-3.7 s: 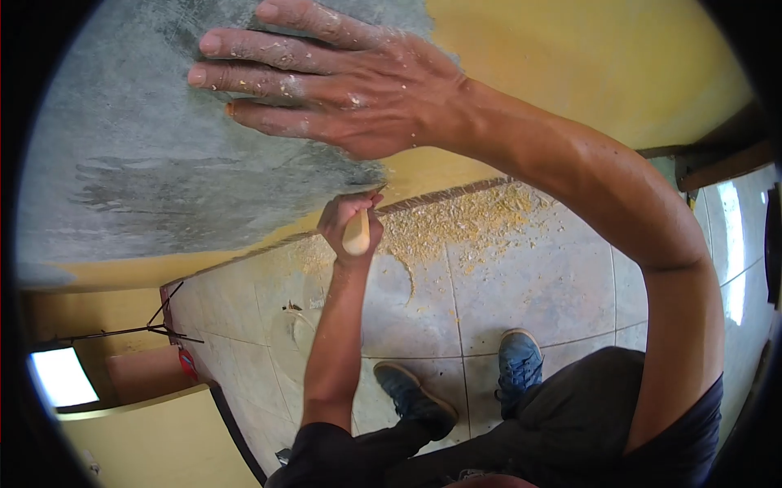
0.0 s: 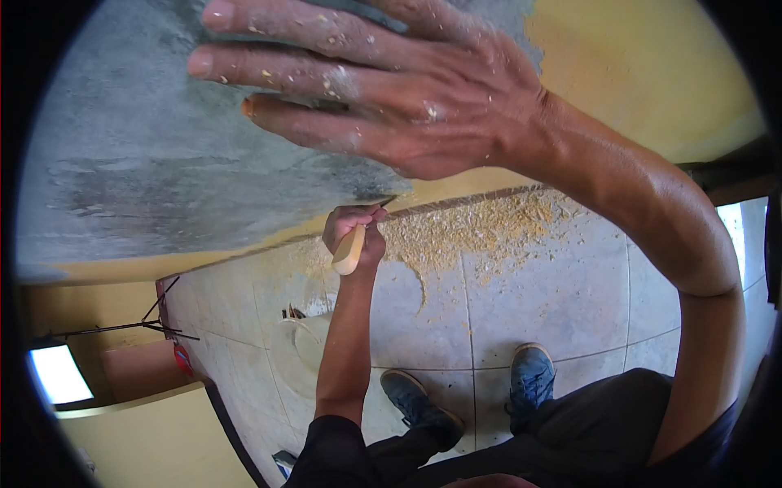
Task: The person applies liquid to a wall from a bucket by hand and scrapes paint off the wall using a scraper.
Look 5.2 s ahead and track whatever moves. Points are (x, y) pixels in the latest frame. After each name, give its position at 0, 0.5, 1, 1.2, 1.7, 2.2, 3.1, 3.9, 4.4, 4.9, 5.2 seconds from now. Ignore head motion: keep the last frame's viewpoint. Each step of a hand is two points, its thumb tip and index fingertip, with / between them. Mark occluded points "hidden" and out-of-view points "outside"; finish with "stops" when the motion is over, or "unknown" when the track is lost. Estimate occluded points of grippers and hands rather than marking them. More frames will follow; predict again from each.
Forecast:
wooden-handled paint scraper: (358, 237) (369, 238) (344, 237) (302, 253) (324, 242) (353, 250) (381, 237) (467, 220) (462, 262) (402, 225) (404, 232)
left hand: (359, 216)/(357, 221) (374, 213)/(368, 219) (349, 220)/(339, 222) (321, 224)/(308, 230) (336, 219)/(328, 220) (374, 217)/(359, 227) (388, 214)/(385, 217) (357, 233)/(300, 205) (475, 253)/(486, 216) (324, 240)/(313, 222) (311, 240)/(266, 222)

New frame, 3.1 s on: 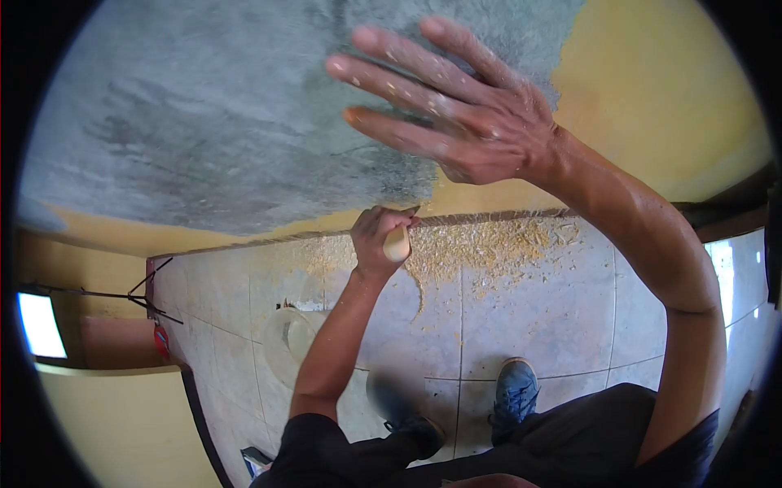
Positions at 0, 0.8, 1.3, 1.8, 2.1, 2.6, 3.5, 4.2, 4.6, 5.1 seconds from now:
wooden-handled paint scraper: (400, 235) (486, 220) (480, 252) (430, 218) (425, 230) (432, 234) (427, 225) (439, 232) (438, 241) (436, 233)
left hand: (408, 216)/(407, 217) (382, 226)/(342, 189) (476, 266)/(491, 232) (342, 233)/(336, 214) (327, 232)/(291, 207) (334, 223)/(294, 204) unknown
right hand: (409, 146)/(360, 115) (455, 244)/(467, 229) (460, 255)/(460, 249) (408, 207)/(411, 209) (413, 218)/(407, 218) (423, 216)/(411, 222) (417, 224)/(410, 220) (432, 225)/(413, 220) (433, 223)/(418, 225) (422, 224)/(409, 220)

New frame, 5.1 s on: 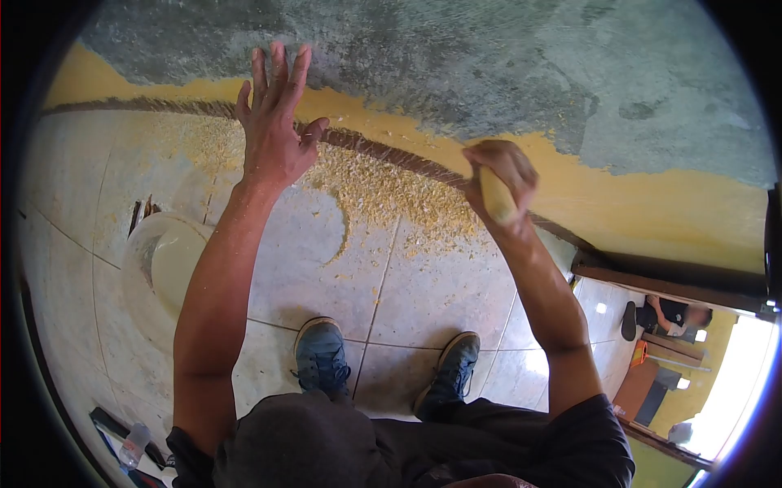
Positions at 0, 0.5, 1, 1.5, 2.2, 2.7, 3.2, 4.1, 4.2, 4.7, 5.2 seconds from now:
wooden-handled paint scraper: (491, 187) (481, 196) (497, 189) (470, 182) (588, 226) (577, 198) (592, 203) (571, 218) (585, 215) (573, 203) (535, 210)
left hand: (330, 117)/(309, 53) (327, 117)/(309, 52) (322, 118)/(311, 54) (337, 119)/(315, 56) (451, 135)/(499, 91) (403, 139)/(446, 84) (413, 141)/(447, 84) (412, 156)/(441, 97) (416, 160)/(443, 101) (421, 166)/(452, 111) (431, 171)/(467, 117)
right hand: (467, 167)/(466, 157) (468, 170)/(464, 161) (469, 170)/(473, 153) (459, 164)/(451, 150) (582, 184)/(584, 196) (559, 176)/(560, 171) (574, 172)/(578, 173) (550, 186)/(558, 183) (560, 187)/(571, 182) (543, 177)/(552, 172) (524, 183)/(535, 181)

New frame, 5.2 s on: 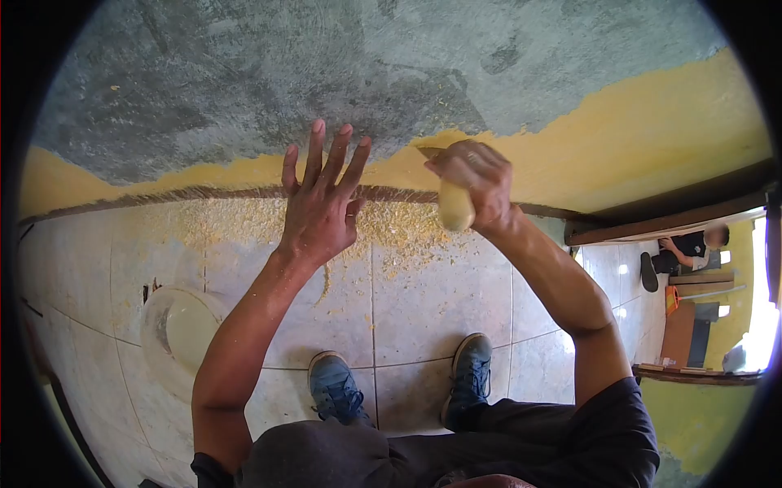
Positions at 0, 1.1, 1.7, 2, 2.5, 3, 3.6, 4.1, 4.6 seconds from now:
wooden-handled paint scraper: (452, 195) (431, 195) (560, 242) (563, 204) (513, 198) (249, 261) (175, 353) (165, 321) (231, 285)
left hand: (359, 195)/(364, 139) (368, 201)/(356, 140) (392, 201)/(439, 164) (424, 166)/(469, 110) (297, 293)/(321, 243) (231, 299)/(219, 274) (207, 344)/(204, 328) (183, 323)/(181, 313) (188, 315)/(181, 310)
right hand: (434, 175)/(441, 169) (421, 184)/(428, 176) (547, 230)/(557, 222) (552, 200)/(561, 190) (491, 214)/(504, 207) (224, 299)/(230, 288) (181, 351)/(177, 345) (172, 338)/(169, 320) (220, 306)/(229, 294)

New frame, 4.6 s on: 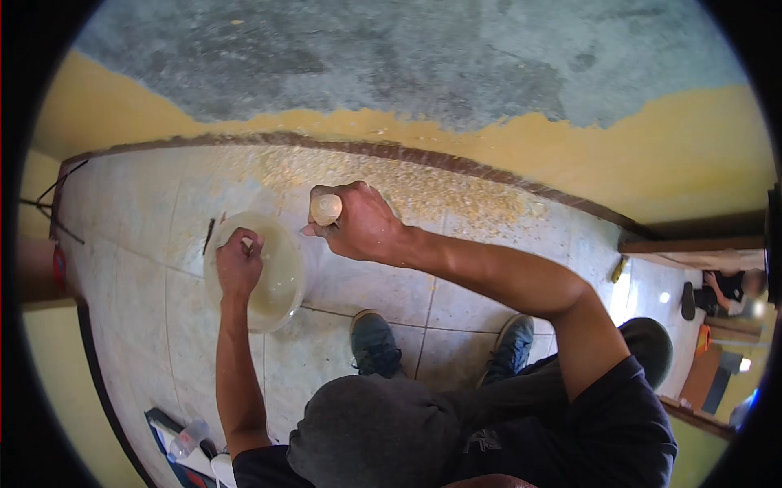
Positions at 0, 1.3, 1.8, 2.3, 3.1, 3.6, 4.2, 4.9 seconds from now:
wooden-handled paint scraper: (325, 211) (580, 156) (568, 162) (557, 168) (572, 161) (551, 166) (562, 161) (550, 159)
left hand: (260, 244)/(255, 238) (300, 186)/(297, 164) unknown
right hand: (310, 229)/(322, 219) (550, 139)/(557, 133) unknown

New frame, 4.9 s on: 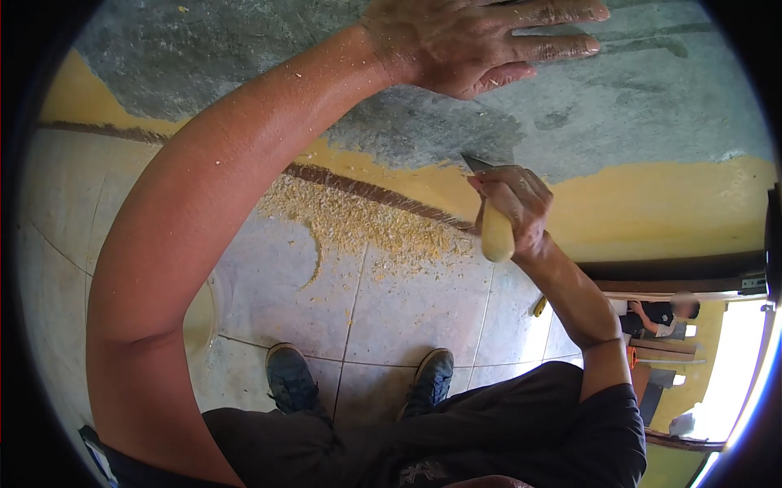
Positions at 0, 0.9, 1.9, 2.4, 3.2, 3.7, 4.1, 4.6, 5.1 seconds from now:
wooden-handled paint scraper: (492, 217) (467, 223) (462, 219) (448, 222) (449, 226) (441, 218) (454, 211) (453, 212) (445, 213)
right hand: (470, 198)/(476, 189) (460, 200)/(464, 196) (453, 204)/(455, 196) (444, 203)/(444, 194) (438, 205)/(441, 199) (436, 202)/(435, 194) (435, 196)/(432, 185) (437, 201)/(434, 189) (432, 199)/(428, 189)

